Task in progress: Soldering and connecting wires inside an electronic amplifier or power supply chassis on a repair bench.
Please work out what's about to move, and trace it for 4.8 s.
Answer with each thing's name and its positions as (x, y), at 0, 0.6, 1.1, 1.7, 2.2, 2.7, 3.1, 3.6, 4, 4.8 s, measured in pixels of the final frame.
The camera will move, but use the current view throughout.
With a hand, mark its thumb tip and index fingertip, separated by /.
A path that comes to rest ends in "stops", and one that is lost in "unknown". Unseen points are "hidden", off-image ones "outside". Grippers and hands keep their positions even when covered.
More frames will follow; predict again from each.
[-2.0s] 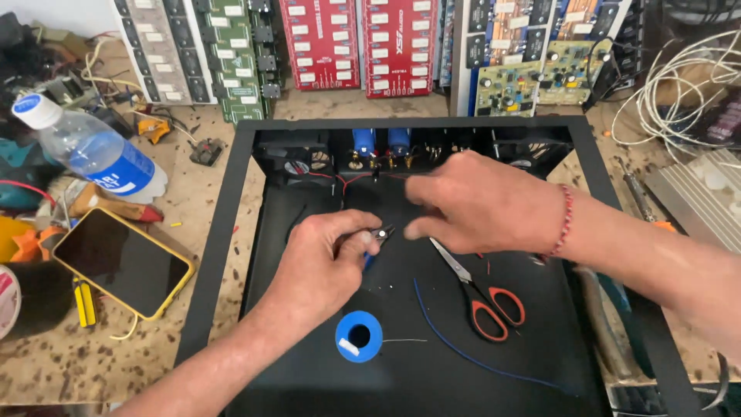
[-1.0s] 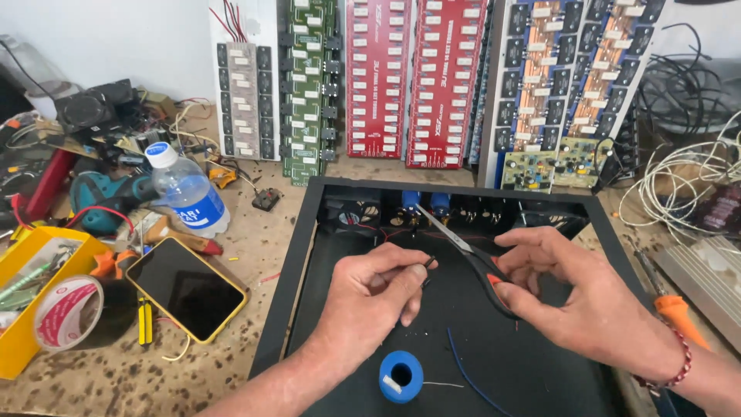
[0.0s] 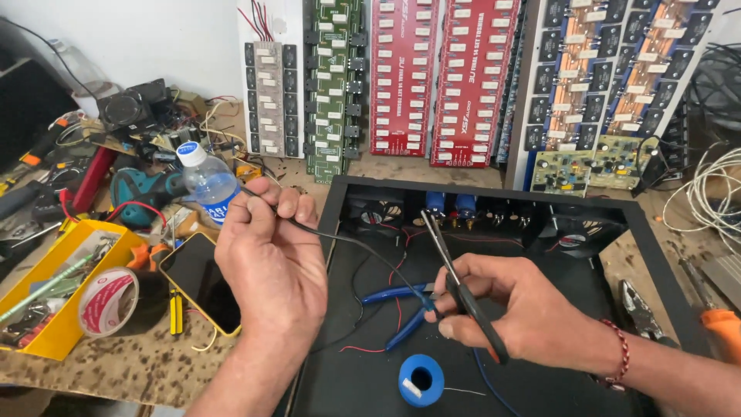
scissors with black and orange handles: (460, 288) (526, 268) (555, 271) (485, 288) (510, 336) (511, 358) (516, 360) stops
blue-handled wire cutters: (406, 308) (406, 308) (406, 308) (406, 308) (406, 308) (406, 308) (400, 314) (404, 281) (456, 248) (442, 266)
black cable: (336, 236) (446, 256) (476, 291) (445, 250) (408, 241) (393, 232) (345, 219) (282, 204) (408, 220) (413, 232)
left hand: (262, 193)/(263, 194) (411, 255)/(436, 215) (476, 300)/(482, 284) (443, 257)/(457, 254) (410, 244)/(418, 240) (394, 241)/(410, 244) (333, 185)/(352, 169) (244, 134)/(268, 110) (415, 223)/(423, 224) (420, 238)/(427, 231)
right hand: (444, 324)/(437, 296) (490, 303)/(489, 270) (517, 301)/(509, 250) (472, 329)/(470, 284) (537, 351)/(529, 331) (568, 405)/(527, 350) (421, 311)/(435, 318) (411, 269)/(414, 261) (445, 214)/(450, 236) (441, 264)/(441, 257)

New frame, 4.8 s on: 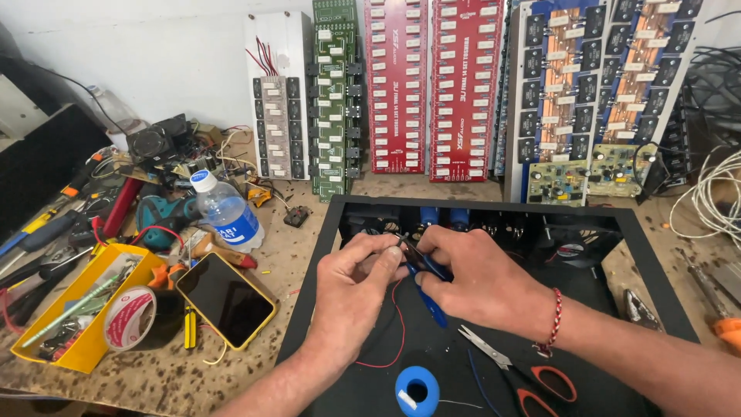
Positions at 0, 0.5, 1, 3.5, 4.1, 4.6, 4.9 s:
blue-handled wire cutters: (428, 278) (446, 270) (453, 337) (450, 325) stops
black cable: (394, 246) (382, 238) (383, 284) (412, 205) (434, 234) (428, 246) (423, 249)
left hand: (399, 252)/(407, 244) (377, 243)/(382, 228) (391, 256)/(404, 240) (75, 292)/(68, 296) (426, 232)/(437, 237) (430, 250)/(441, 249) (427, 254)/(440, 248)
right hand: (424, 276)/(425, 269) (415, 233)/(421, 255) (411, 317)/(420, 308) (486, 177)/(482, 199) (452, 208)/(455, 261) outside/(539, 397) (547, 396)/(535, 360)

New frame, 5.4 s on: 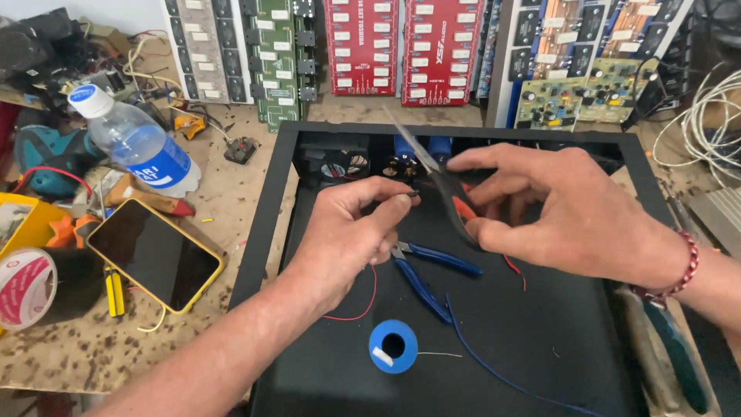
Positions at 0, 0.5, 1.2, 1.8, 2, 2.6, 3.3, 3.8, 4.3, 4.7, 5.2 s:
scissors with black and orange handles: (442, 180) (440, 185) (433, 217) (438, 228) (441, 230) (443, 222) (447, 233) (450, 222) (452, 225) (454, 223) (459, 223)
black cable: (399, 197) (389, 188) (376, 190) (385, 195) (388, 199) (391, 194) (395, 205) (396, 201) (399, 202) (397, 200) (401, 207)
left hand: (407, 197)/(415, 200) (396, 184)/(403, 185) (396, 189)/(396, 210) (399, 197)/(408, 218) (402, 201)/(415, 207) (402, 197)/(411, 196) (404, 208)/(418, 213) (412, 203)/(415, 236) (411, 206)/(430, 217) (409, 206)/(424, 218) (414, 208)/(435, 222)
right hand: (475, 229)/(449, 162) (432, 235)/(431, 190) (416, 272)/(436, 213) (436, 267)/(449, 211) (441, 265)/(454, 218) (452, 248)/(450, 200) (450, 258)/(461, 215) (429, 275)/(452, 186) (442, 261)/(461, 202) (448, 255)/(462, 197) (469, 248)/(473, 192)

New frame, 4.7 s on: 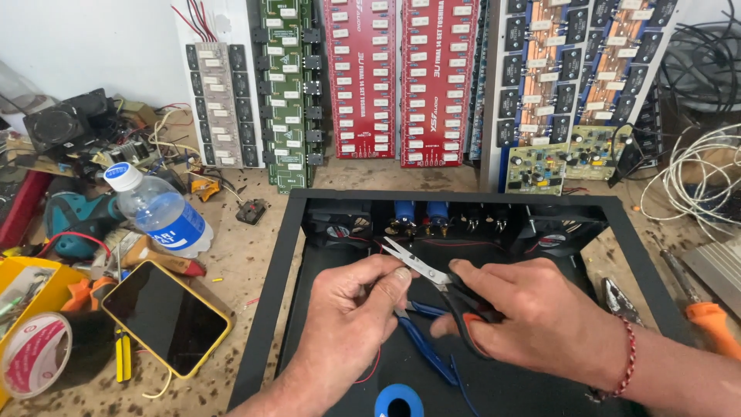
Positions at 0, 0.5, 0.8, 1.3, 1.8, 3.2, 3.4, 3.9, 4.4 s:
black cable: (397, 270) (401, 277) (407, 269) (401, 273) (404, 275) (404, 269) (401, 268) (403, 278) (411, 280)
left hand: (409, 276)/(423, 286) (412, 278)/(433, 291) (415, 274)/(429, 275) (416, 276)/(421, 281) (412, 279)/(422, 282) (411, 272)/(421, 285) (409, 272)/(429, 288) (413, 280)/(416, 308) (421, 285)/(423, 304)
right hand: (448, 320)/(458, 265) (467, 314)/(467, 260) (447, 351)/(473, 333) (437, 336)/(462, 256) (445, 334)/(464, 314) (443, 325)/(465, 285) (441, 347)/(457, 300) (442, 349)/(456, 265) (458, 330)/(465, 269)

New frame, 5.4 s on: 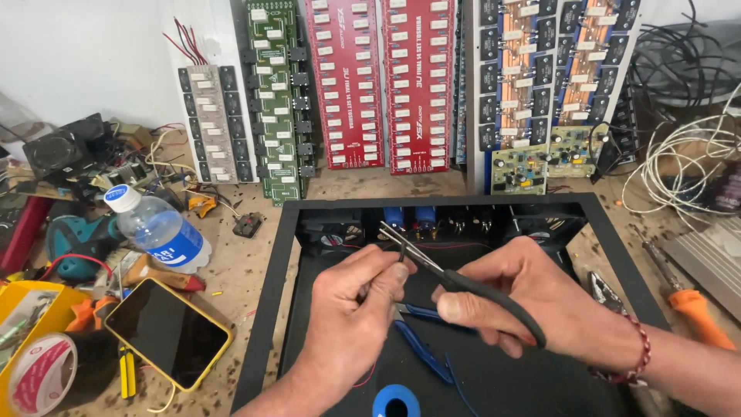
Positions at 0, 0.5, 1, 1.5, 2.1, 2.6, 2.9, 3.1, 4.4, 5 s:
scissors with black and orange handles: (454, 279) (449, 276) (498, 246) (452, 278) (455, 280) (456, 285) (462, 287) (460, 289) (490, 226) (466, 289)
black cable: (399, 259) (280, 330) (264, 341) (394, 267) (408, 273) (407, 273) (407, 284) (409, 283) (420, 271) (408, 282)
left hand: (403, 269)/(414, 287) (371, 294)/(383, 264) (380, 258)/(389, 243) (402, 273)/(413, 264) (417, 276)/(429, 274) (419, 279)/(433, 281) (419, 285)/(432, 305) (416, 285)/(435, 299) (424, 282)/(439, 288) (421, 285)/(429, 280)
right hand: (431, 313)/(460, 329) (429, 304)/(457, 315) (471, 260)/(484, 249) (428, 324)/(446, 263) (427, 314)/(461, 255) (436, 336)/(447, 256) (436, 322)/(466, 250) (476, 305)/(470, 253) (456, 243)/(476, 247) (437, 341)/(457, 256)

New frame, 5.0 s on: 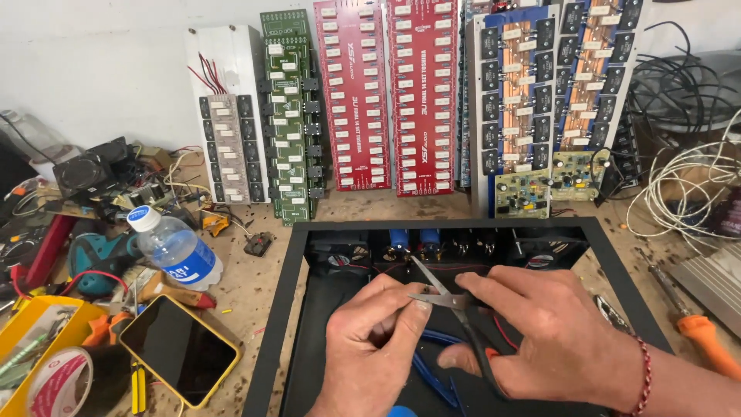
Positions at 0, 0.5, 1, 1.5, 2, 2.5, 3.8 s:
scissors with black and orange handles: (467, 309) (481, 292) (488, 293) (511, 240) outside outside outside
black cable: (411, 301) (447, 306) (446, 308) (430, 312) (412, 298) (421, 324) (416, 324)
left hand: (424, 304)/(432, 299) (446, 311)/(450, 301) (448, 316)/(453, 305) (426, 313)/(439, 320) (410, 302)/(432, 300) (424, 322)/(442, 318) (406, 328)/(419, 311)
right hand: (440, 360)/(459, 276) (454, 305)/(446, 281) (460, 307)/(453, 272) (499, 246)/(492, 223) outside (461, 327)/(437, 310) (438, 292)/(462, 283)

